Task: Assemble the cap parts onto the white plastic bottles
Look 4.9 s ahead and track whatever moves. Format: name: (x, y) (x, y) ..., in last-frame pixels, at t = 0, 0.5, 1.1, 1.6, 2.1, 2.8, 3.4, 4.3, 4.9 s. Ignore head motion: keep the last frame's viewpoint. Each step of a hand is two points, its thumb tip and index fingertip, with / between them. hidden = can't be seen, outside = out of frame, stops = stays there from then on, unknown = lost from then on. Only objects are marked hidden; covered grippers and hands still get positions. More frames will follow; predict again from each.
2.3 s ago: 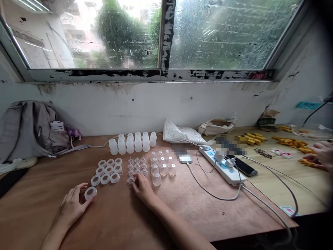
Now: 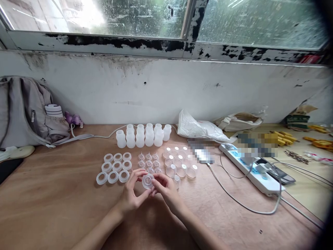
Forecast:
clear silicone nipple: (148, 181) (148, 187) (148, 184) (147, 185) (147, 185) (147, 186) (147, 189) stops
left hand: (149, 189)/(148, 175) (148, 185)/(148, 187) (147, 185)/(151, 176) (148, 186)/(150, 176) (148, 187)/(150, 177) (148, 186)/(150, 178) (147, 186)/(150, 179) (145, 188)/(147, 181) (147, 186)/(148, 187)
right hand: (151, 179)/(150, 179) (151, 186)/(150, 188) (151, 184)/(149, 178) (150, 184)/(149, 179) (150, 185)/(149, 181) (151, 186)/(150, 183) (150, 184)/(151, 187) (149, 187)/(148, 183) (148, 186)/(150, 188)

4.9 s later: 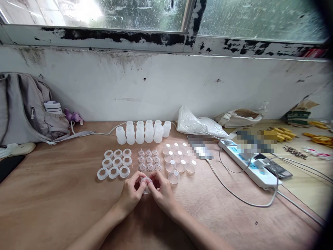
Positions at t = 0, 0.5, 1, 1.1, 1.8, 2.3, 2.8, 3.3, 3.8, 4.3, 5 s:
white plastic screw ring: (146, 183) (144, 180) (143, 180) (143, 180) (141, 174) (136, 171) (137, 169) (134, 165) (139, 169) (137, 171) (137, 167)
clear silicone nipple: (146, 185) (147, 178) (147, 178) (147, 178) (146, 176) (135, 170) (134, 168) (131, 163) (134, 167) (133, 169) (132, 164)
white plastic bottle: (166, 129) (166, 129) (166, 129) (166, 129) (166, 129) (166, 129) (169, 126) (149, 175) (146, 181) (150, 178) (151, 179)
left hand: (147, 181)/(147, 182) (146, 178)/(143, 176) (146, 179)/(145, 175) (146, 179)/(146, 175) (137, 169)/(139, 166) (138, 168)/(139, 162) (135, 168)/(133, 164) (131, 165)/(133, 159) (138, 174)/(137, 165) (139, 175)/(136, 165) (134, 167)/(136, 161)
right hand: (148, 181)/(150, 183) (153, 172)/(152, 166) (151, 174)/(150, 174) (150, 175)/(149, 174) (149, 176)/(148, 175) (168, 132)/(168, 129) (170, 124)/(171, 123) (155, 176)/(154, 164) (145, 190)/(143, 173) (151, 186)/(146, 167) (155, 171)/(149, 173)

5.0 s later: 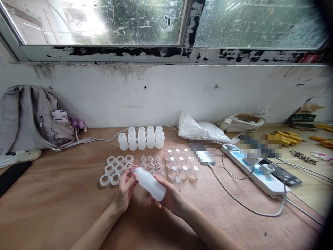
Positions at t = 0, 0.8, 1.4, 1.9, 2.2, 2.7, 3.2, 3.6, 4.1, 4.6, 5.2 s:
white plastic screw ring: (139, 173) (138, 171) (135, 170) (135, 172) (135, 178) (135, 182) (140, 168) (137, 164) (141, 168) (149, 173) (156, 187)
clear silicone nipple: (134, 169) (134, 168) (131, 167) (130, 168) (131, 174) (132, 178) (137, 162) (135, 158) (142, 160) (151, 167) (161, 182)
white plastic bottle: (152, 185) (151, 183) (147, 181) (147, 180) (147, 187) (147, 193) (148, 183) (140, 181) (139, 185) (141, 191) (145, 203)
clear plastic dome cap: (176, 183) (176, 183) (176, 183) (176, 183) (176, 183) (176, 183) (176, 183) (176, 184) (176, 185) (168, 170) (164, 180)
left hand: (136, 173)/(138, 167) (133, 171)/(134, 162) (131, 169)/(132, 163) (132, 170)/(134, 166) (135, 171)/(138, 168) (137, 174)/(138, 173) (137, 173)/(145, 172) (133, 170)/(142, 169) (136, 172)/(144, 172) (142, 176)/(148, 178) (152, 188)/(155, 191)
right hand: (157, 177)/(151, 179) (160, 171)/(150, 179) (148, 192)/(150, 177) (150, 186)/(149, 182) (145, 198)/(150, 189) (151, 188)/(151, 200) (145, 193)/(146, 190) (160, 178)/(159, 180) (176, 183)/(175, 179) (172, 169)/(172, 167) (166, 171)/(169, 179)

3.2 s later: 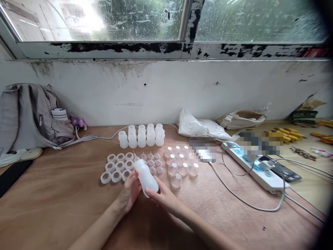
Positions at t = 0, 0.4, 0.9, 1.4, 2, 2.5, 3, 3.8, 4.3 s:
white plastic screw ring: (140, 165) (137, 162) (142, 165) (149, 171) (157, 185) (158, 187) (156, 178) (159, 190) (159, 171)
clear silicone nipple: (137, 160) (135, 156) (143, 158) (151, 165) (161, 180) (163, 183) (162, 177) (165, 190) (163, 168)
white plastic bottle: (148, 180) (140, 178) (140, 182) (142, 188) (145, 200) (145, 201) (142, 181) (143, 193) (150, 185)
clear plastic dome cap: (176, 181) (176, 181) (176, 182) (168, 168) (164, 177) (165, 183) (164, 177) (166, 190) (164, 167)
left hand: (137, 171)/(145, 169) (133, 168)/(142, 166) (136, 169)/(144, 170) (142, 174)/(148, 176) (152, 185)/(156, 188) (152, 186)/(157, 189) (137, 172)/(140, 169) (139, 184)/(141, 191) (152, 186)/(150, 175)
right hand: (146, 190)/(146, 187) (160, 176)/(159, 177) (176, 180)/(175, 177) (172, 167)/(172, 165) (166, 169)/(169, 176) (164, 174)/(165, 184) (166, 171)/(162, 178) (170, 184)/(163, 186) (162, 169)/(162, 160)

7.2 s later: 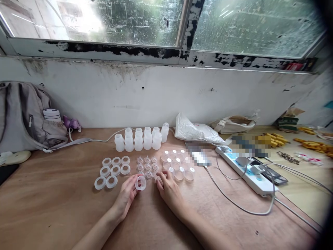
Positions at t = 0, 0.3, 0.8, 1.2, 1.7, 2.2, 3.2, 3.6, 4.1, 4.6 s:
white plastic screw ring: (140, 183) (142, 185) (152, 214) (148, 191) (151, 193) (154, 189) (155, 191) (155, 193) (152, 189) (148, 183)
clear silicone nipple: (156, 176) (157, 179) (158, 182) (152, 191) (154, 194) (158, 189) (156, 191) (156, 194) (152, 190) (148, 183)
left hand: (137, 176)/(143, 175) (139, 178)/(144, 179) (156, 221)/(160, 207) (151, 195)/(149, 185) (154, 199)/(152, 185) (157, 195)/(154, 183) (153, 189)/(155, 182) (153, 188)/(155, 185) (152, 184)/(150, 187) (148, 184)/(147, 181)
right hand: (159, 180)/(156, 175) (159, 181)/(156, 178) (159, 181)/(156, 178) (154, 192)/(152, 186) (156, 191)/(152, 186) (160, 188)/(155, 180) (159, 189)/(159, 186) (157, 191)/(155, 186) (152, 185)/(153, 185) (148, 183)/(150, 181)

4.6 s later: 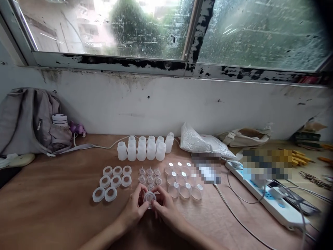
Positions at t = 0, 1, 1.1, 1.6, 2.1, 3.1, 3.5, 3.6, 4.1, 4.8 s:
white plastic screw ring: (150, 199) (150, 202) (150, 201) (147, 196) (145, 200) (150, 205) (155, 205) (155, 206) (155, 206) (157, 200)
clear silicone nipple: (150, 199) (150, 203) (150, 203) (149, 194) (150, 199) (152, 203) (157, 202) (157, 203) (157, 203) (159, 196)
white plastic bottle: (160, 142) (160, 142) (160, 142) (160, 142) (160, 142) (160, 142) (160, 142) (160, 142) (163, 124) (146, 199)
left hand: (150, 201)/(149, 197) (150, 197)/(148, 199) (150, 199)/(149, 199) (147, 194)/(145, 191) (150, 198)/(148, 194) (161, 136)/(160, 133) (167, 139)/(160, 139) (167, 139)/(161, 139) (164, 117)/(161, 116) (153, 209)/(148, 188)
right hand: (150, 200)/(152, 197) (150, 198)/(152, 200) (150, 198)/(152, 199) (156, 190)/(152, 185) (153, 196)/(155, 196) (154, 198)/(155, 202) (157, 199)/(159, 203) (157, 200)/(159, 203) (157, 200)/(159, 204) (160, 190)/(160, 193)

